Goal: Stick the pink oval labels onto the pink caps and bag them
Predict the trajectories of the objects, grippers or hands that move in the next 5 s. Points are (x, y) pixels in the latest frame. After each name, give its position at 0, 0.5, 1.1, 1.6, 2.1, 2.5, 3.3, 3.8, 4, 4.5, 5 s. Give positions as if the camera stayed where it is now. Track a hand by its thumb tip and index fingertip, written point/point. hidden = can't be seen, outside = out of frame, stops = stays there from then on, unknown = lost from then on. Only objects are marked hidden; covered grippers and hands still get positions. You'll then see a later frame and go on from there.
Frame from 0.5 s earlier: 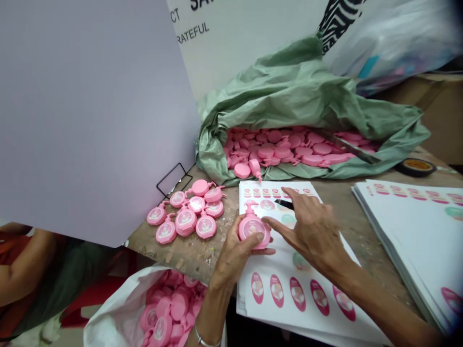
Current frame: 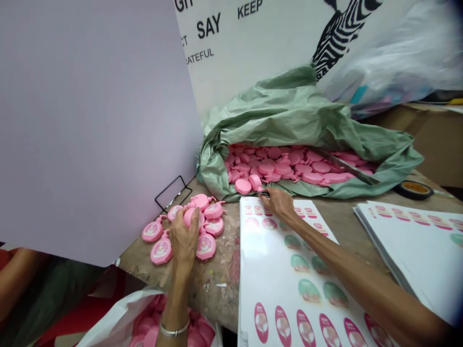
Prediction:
small black label-lifting tool: (264, 195) (299, 225) (287, 223) (288, 223) (287, 223) (290, 224) (288, 218) (309, 227) (308, 239) (306, 245) (305, 245)
pink bottle-shaped cap: (225, 232) (198, 212) stops
pink bottle-shaped cap: (255, 183) (267, 262) (261, 231) (261, 231) (260, 231) (260, 231) (261, 232) (264, 234) (271, 241) (272, 245) (272, 245)
pink oval label: (270, 224) (270, 224) (270, 224) (270, 224) (270, 224) (271, 223) (273, 223) (277, 223) (274, 237) (273, 243) (273, 244)
right hand: (264, 194)/(267, 192) (288, 228)/(282, 227) (283, 221)/(284, 224) (284, 222)/(284, 226) (283, 222)/(284, 226) (283, 222)/(286, 226) (282, 218)/(285, 218) (289, 220)/(291, 214) (287, 236)/(281, 222) (286, 242)/(280, 235) (287, 242)/(280, 234)

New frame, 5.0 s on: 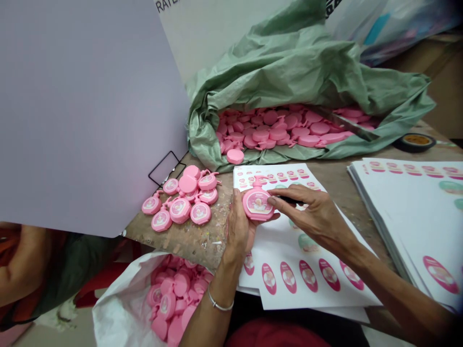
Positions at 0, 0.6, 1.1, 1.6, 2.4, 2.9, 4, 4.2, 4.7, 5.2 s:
small black label-lifting tool: (289, 200) (289, 200) (300, 178) (240, 157) (262, 188) (265, 191) (265, 190) (263, 186) (254, 185) (287, 188)
pink bottle-shaped cap: (258, 204) (258, 204) (261, 210) (176, 192) (165, 194) stops
pink bottle-shaped cap: (235, 156) (235, 156) (235, 156) (234, 155) (241, 200) stops
pink oval label: (259, 203) (259, 203) (261, 207) (174, 189) hidden hidden hidden hidden hidden hidden
left hand: (238, 187)/(259, 187) (238, 186)/(260, 187) (277, 212)/(268, 197) (185, 183)/(173, 178) (243, 190)/(242, 189) (243, 191)/(244, 189) (245, 193)/(245, 190) (245, 193)/(244, 190) (245, 194)/(244, 190) (233, 189)/(239, 186)
right hand: (271, 199)/(266, 194) (271, 198)/(266, 194) (269, 199)/(288, 164) (238, 163)/(242, 154) (261, 186)/(262, 188) (259, 190)/(261, 193) (258, 189)/(261, 191) (259, 186)/(261, 188) (248, 187)/(257, 188) (266, 186)/(263, 180)

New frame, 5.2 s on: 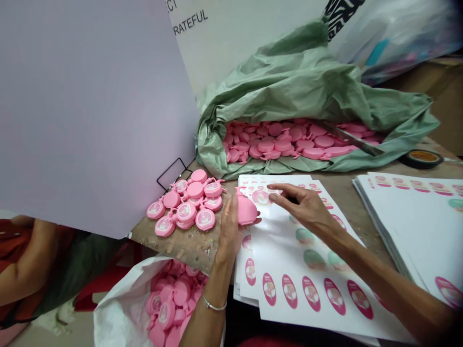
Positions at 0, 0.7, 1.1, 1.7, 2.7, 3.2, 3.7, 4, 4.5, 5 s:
small black label-lifting tool: (291, 199) (288, 216) (287, 216) (286, 215) (341, 200) (417, 221) (429, 172) (378, 186) (303, 206) (296, 245)
pink bottle-shaped cap: (245, 210) (258, 219) (258, 218) (260, 218) (211, 208) (196, 193) stops
pink bottle-shaped cap: hidden hidden hidden hidden hidden hidden hidden hidden (278, 193) (246, 241)
partly used white label sheet: (304, 245) (304, 245) (304, 245) (304, 245) (312, 247) (336, 246) outside (451, 243) stops
pink oval label: (261, 197) (259, 218) (259, 217) (260, 216) (212, 206) (197, 192) stops
left hand: (239, 197)/(244, 194) (241, 202)/(260, 201) (241, 201)/(260, 200) (248, 202)/(263, 200) (212, 196)/(212, 200) (264, 240)/(260, 221) (260, 238)/(257, 220) (261, 236)/(257, 220) (264, 217)/(257, 203) (252, 229)/(249, 223)
right hand: (271, 195)/(268, 190) (271, 216)/(267, 211) (271, 215)/(267, 209) (270, 215)/(268, 209) (314, 205)/(331, 194) (395, 217)/(395, 227) (414, 174)/(411, 172) (281, 149)/(284, 142) (290, 189)/(300, 207) (291, 240)/(292, 242)

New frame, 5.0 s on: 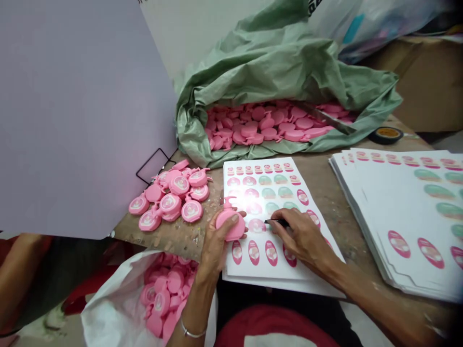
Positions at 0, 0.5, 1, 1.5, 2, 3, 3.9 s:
small black label-lifting tool: (278, 223) (276, 223) (286, 225) (283, 216) (281, 215) (279, 214) (208, 178)
pink bottle-shaped cap: (230, 225) (240, 215) (236, 213) (250, 218) (251, 219) (251, 220) (133, 203)
pink oval label: (257, 226) (257, 226) (260, 226) (253, 217) (253, 218) (252, 219) hidden
left hand: (235, 213)/(233, 208) (243, 206)/(241, 202) (238, 202)/(236, 199) (231, 199)/(251, 200) (231, 200)/(253, 200) (241, 202)/(254, 200) (135, 193)/(136, 192)
right hand: (273, 219)/(274, 221) (271, 220)/(273, 224) (272, 224)/(278, 226) (265, 215)/(261, 207) (264, 215)/(260, 210) (263, 215)/(260, 210) (208, 179)/(202, 171)

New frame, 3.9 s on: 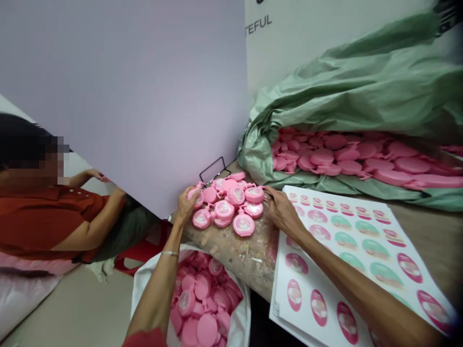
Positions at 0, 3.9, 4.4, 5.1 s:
small black label-lifting tool: (268, 196) (422, 155) (412, 200) (386, 323)
pink bottle-shaped cap: hidden (459, 278) (450, 276) (347, 312)
full white label sheet: (346, 260) (346, 260) (354, 283) (357, 274)
bunch of plain pink caps: hidden (333, 181) (339, 190) (339, 190)
left hand: (200, 189)/(199, 188) (317, 152)/(316, 156) outside/(378, 338) (360, 302)/(366, 304)
right hand: (269, 198)/(262, 187) (408, 157)/(393, 161) (432, 280)/(449, 275) (370, 346)/(342, 276)

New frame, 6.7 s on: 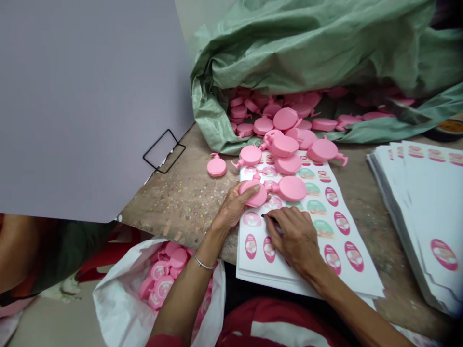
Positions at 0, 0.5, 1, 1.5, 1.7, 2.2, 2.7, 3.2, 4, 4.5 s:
small black label-lifting tool: (272, 220) (276, 229) (321, 211) (321, 214) (319, 214) (321, 214) (321, 215) (337, 196) (288, 200) (296, 199)
pink bottle-shaped cap: (253, 193) (252, 192) (276, 210) (278, 213) (278, 213) (279, 213) (279, 214) (280, 216) (222, 197) (222, 197)
pink bottle-shaped cap: (292, 189) (292, 189) (292, 189) (292, 189) (292, 189) (292, 189) (292, 189) (292, 189) (267, 194) (256, 198)
pink oval label: (252, 219) (252, 225) (282, 208) (282, 214) (281, 214) (282, 215) (282, 214) (280, 215) (222, 194) (222, 194)
left hand: (261, 186)/(261, 184) (261, 184)/(259, 182) (258, 186)/(279, 187) (260, 190)/(283, 191) (260, 190)/(282, 190) (263, 189)/(284, 192) (259, 190)/(284, 192) (296, 222)/(286, 198) (271, 197)/(265, 190) (268, 191)/(263, 187)
right hand: (270, 217)/(268, 220) (268, 223)/(274, 224) (298, 206)/(290, 197) (299, 212)/(292, 201) (299, 211)/(292, 201) (299, 211)/(292, 202) (299, 212)/(292, 202) (298, 204)/(311, 172) (272, 207)/(283, 185) (289, 197)/(290, 199)

